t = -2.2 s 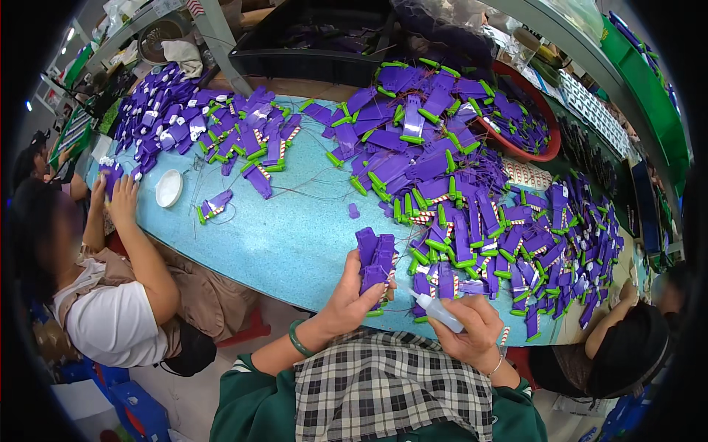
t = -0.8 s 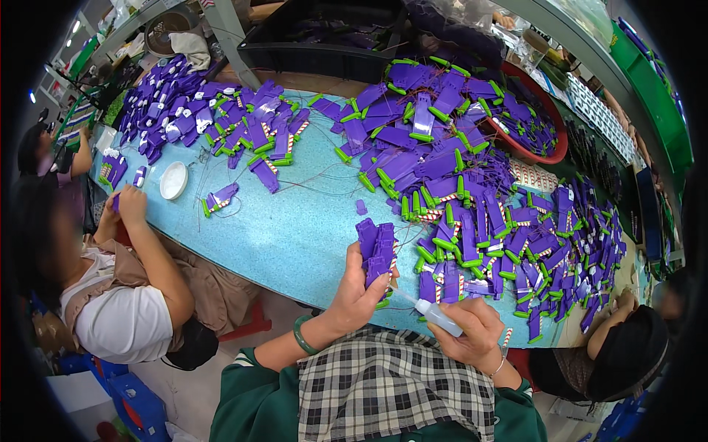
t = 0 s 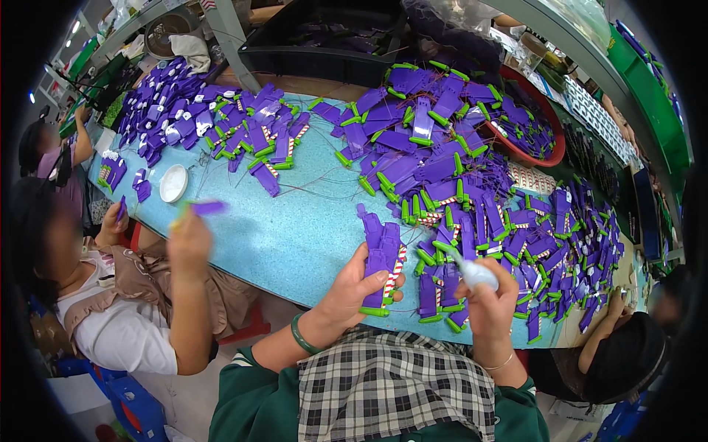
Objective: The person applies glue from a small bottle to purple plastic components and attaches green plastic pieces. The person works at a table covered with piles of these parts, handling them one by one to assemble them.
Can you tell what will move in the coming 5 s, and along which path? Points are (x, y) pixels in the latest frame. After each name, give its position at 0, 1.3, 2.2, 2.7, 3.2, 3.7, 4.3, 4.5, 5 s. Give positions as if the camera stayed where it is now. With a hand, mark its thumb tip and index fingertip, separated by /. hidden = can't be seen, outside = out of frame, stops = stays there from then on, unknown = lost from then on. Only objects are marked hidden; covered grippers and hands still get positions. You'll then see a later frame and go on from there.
small glue bottle: (477, 275) hidden (375, 169) (417, 138) (500, 68) (567, 244) (543, 324) (541, 331) (540, 318)
pink cloth rag: hidden (431, 51) (364, 188) (400, 166) (454, 33) (429, 47) stops
bunch of purple and green plastic wings: (382, 263) (337, 179) (350, 160) (370, 183) (338, 157) (264, 101) hidden hidden hidden
bunch of purple and green plastic wings: hidden hidden hidden hidden hidden hidden hidden (436, 189) (373, 186)
left hand: (390, 274)/(390, 241) (347, 186)/(346, 166) (375, 201)/(365, 162) (381, 206)/(378, 165) (346, 170)/(341, 145) (256, 107)/(248, 89) (437, 195)/(439, 180) (430, 201)/(432, 178) (373, 176)/(382, 171)
right hand: (475, 285)/(477, 259) (429, 40)/(437, 41) (360, 187)/(364, 164) (402, 143)/(410, 133) (476, 67)/(484, 62) (549, 244)/(553, 231) (535, 328)/(538, 304) (531, 333)/(535, 314) (533, 320)/(534, 303)

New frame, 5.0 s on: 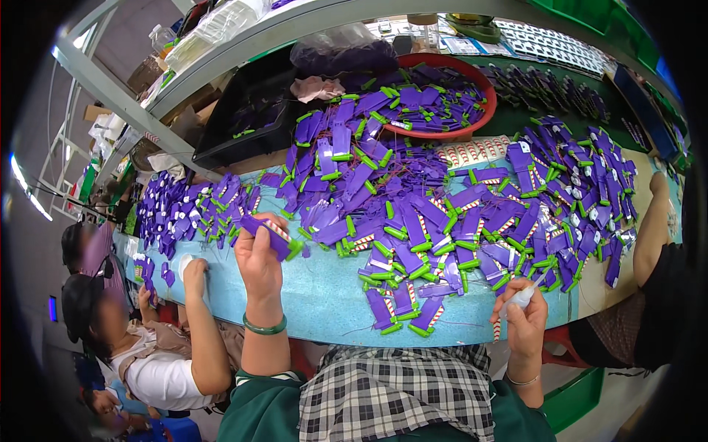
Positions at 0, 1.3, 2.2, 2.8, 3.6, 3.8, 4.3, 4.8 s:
small glue bottle: (520, 299) (511, 296) (507, 299) (497, 303) (373, 280) (363, 284) (398, 302) (391, 312)
bunch of purple and green plastic wings: (272, 236) (320, 242) (361, 243) (363, 251) (343, 297) (337, 298) (340, 297) (346, 298)
left hand: (267, 230)/(276, 223) (328, 257)/(322, 242) (362, 261)/(350, 249) (366, 262)/(353, 245) (348, 303)/(351, 280) (341, 304)/(354, 289) (343, 303)/(352, 285) (353, 307)/(358, 288)
right hand: (509, 305)/(510, 284) (496, 304)/(498, 284) (493, 307)/(496, 286) (481, 313)/(482, 287) (362, 290)/(358, 265) (352, 295)/(349, 270) (387, 314)/(394, 288) (387, 317)/(387, 300)

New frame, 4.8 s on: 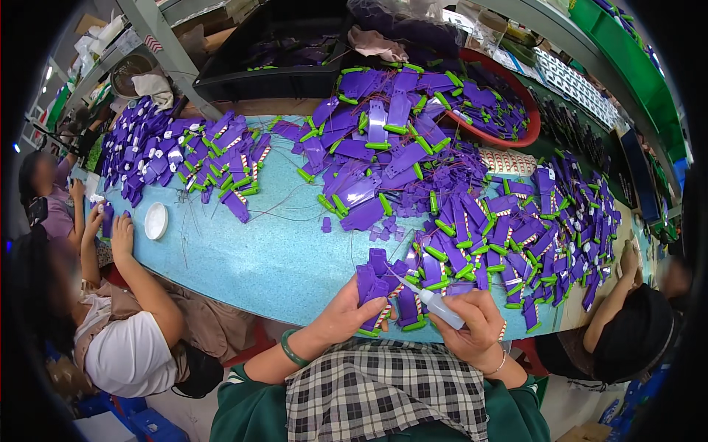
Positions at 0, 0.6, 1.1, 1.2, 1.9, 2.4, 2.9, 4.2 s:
small glue bottle: (441, 309) (440, 308) (436, 313) (436, 313) (442, 312) (441, 309) (441, 312) (432, 323)
bunch of purple and green plastic wings: (376, 287) (376, 289) (381, 284) (381, 284) (364, 278) (366, 280) (368, 276) (362, 270)
left hand: (387, 298)/(389, 276) (387, 300)/(391, 277) (390, 298)/(389, 273) (390, 297)/(387, 273) (369, 285)/(377, 265) (372, 292)/(378, 269) (376, 293)/(373, 265) (373, 287)/(370, 261)
right hand: (430, 313)/(445, 298) (431, 313)/(445, 299) (428, 315)/(441, 303) (428, 314)/(441, 302) (431, 315)/(446, 301) (430, 313)/(445, 298) (431, 315)/(446, 301) (422, 326)/(433, 313)

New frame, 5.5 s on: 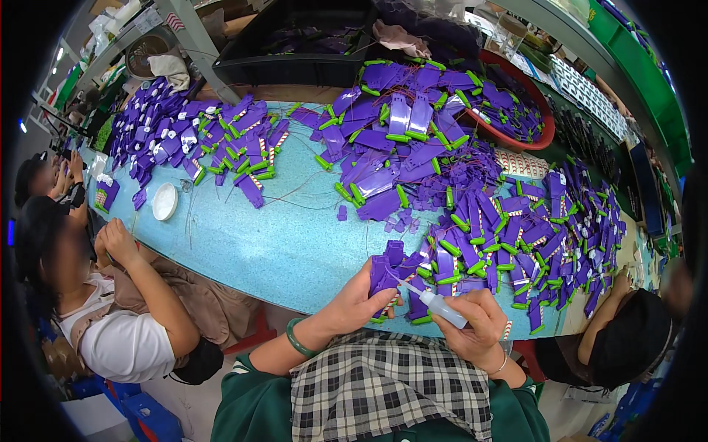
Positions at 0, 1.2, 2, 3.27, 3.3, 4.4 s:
small glue bottle: (444, 309) (451, 307) (487, 323) (512, 327) (512, 327) (494, 319)
bunch of purple and green plastic wings: (388, 276) (272, 149) hidden hidden hidden hidden
bunch of purple and green plastic wings: hidden hidden hidden (451, 227) (448, 222) (423, 261)
left hand: (394, 290)/(398, 264) (277, 165)/(269, 148) (454, 215)/(444, 199) (441, 237)/(442, 220) (438, 235)/(438, 219) (428, 276)/(426, 258)
right hand: (434, 315)/(448, 300) (438, 312)/(455, 298) (468, 322)/(497, 311) (497, 329)/(521, 319) (497, 329)/(521, 319) (477, 320)/(503, 309)

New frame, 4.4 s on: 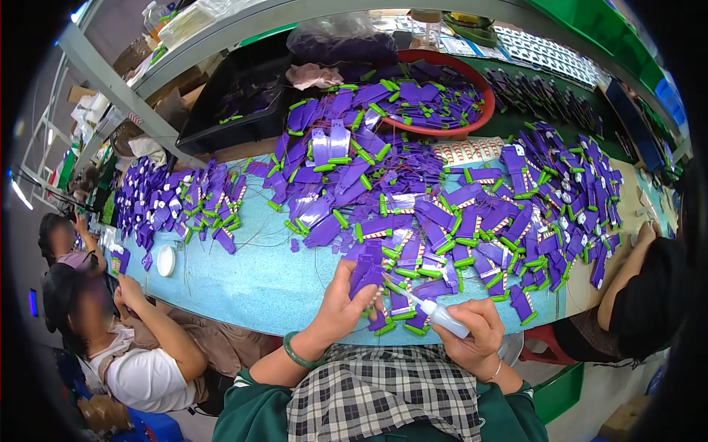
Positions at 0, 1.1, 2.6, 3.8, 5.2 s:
small glue bottle: (445, 319) (418, 307) (408, 317) (403, 319) (399, 319)
bunch of purple and green plastic wings: (367, 274) (356, 280) (356, 282) (357, 285) (338, 277)
left hand: (375, 287)/(371, 271) (361, 299)/(366, 279) (360, 297)/(362, 277) (360, 295)/(356, 274) (344, 292)/(346, 271)
right hand: (431, 323)/(448, 308) (410, 312)/(418, 297) (401, 321)/(406, 307) (396, 324)/(400, 310) (394, 324)/(398, 310)

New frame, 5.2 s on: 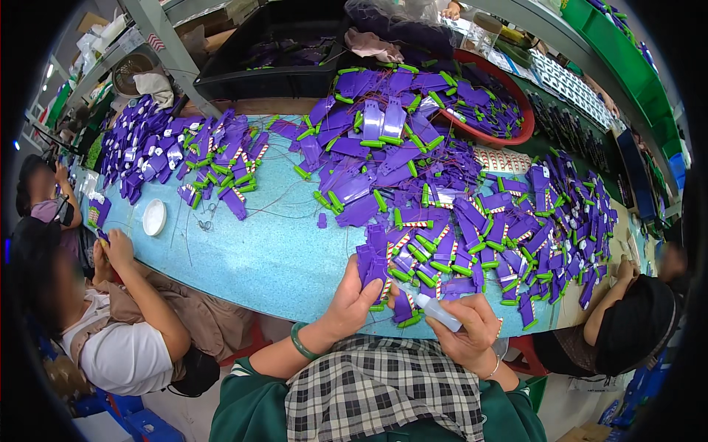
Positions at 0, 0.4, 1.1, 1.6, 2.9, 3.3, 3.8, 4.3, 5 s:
small glue bottle: (439, 313) (440, 317) (442, 313) (466, 312) (471, 321) (478, 323) (484, 324) (484, 321) (460, 307)
bunch of purple and green plastic wings: (374, 263) (375, 262) (262, 175) hidden hidden hidden hidden hidden hidden
bunch of purple and green plastic wings: hidden hidden hidden hidden (393, 249) (422, 232) (436, 236) (415, 256) (392, 273)
left hand: (380, 280)/(382, 257) (382, 279)/(378, 254) (271, 188)/(262, 175) (356, 178)/(353, 165) (394, 256)/(386, 236) (426, 241)/(420, 226) (432, 252)/(433, 229) (419, 276)/(416, 258) (398, 293)/(403, 271)
right hand: (429, 317)/(443, 304) (428, 320)/(442, 307) (430, 318)/(447, 304) (451, 316)/(473, 301) (457, 326)/(479, 313) (464, 326)/(487, 314) (469, 328)/(492, 316) (467, 324)/(492, 312) (448, 310)/(465, 297)

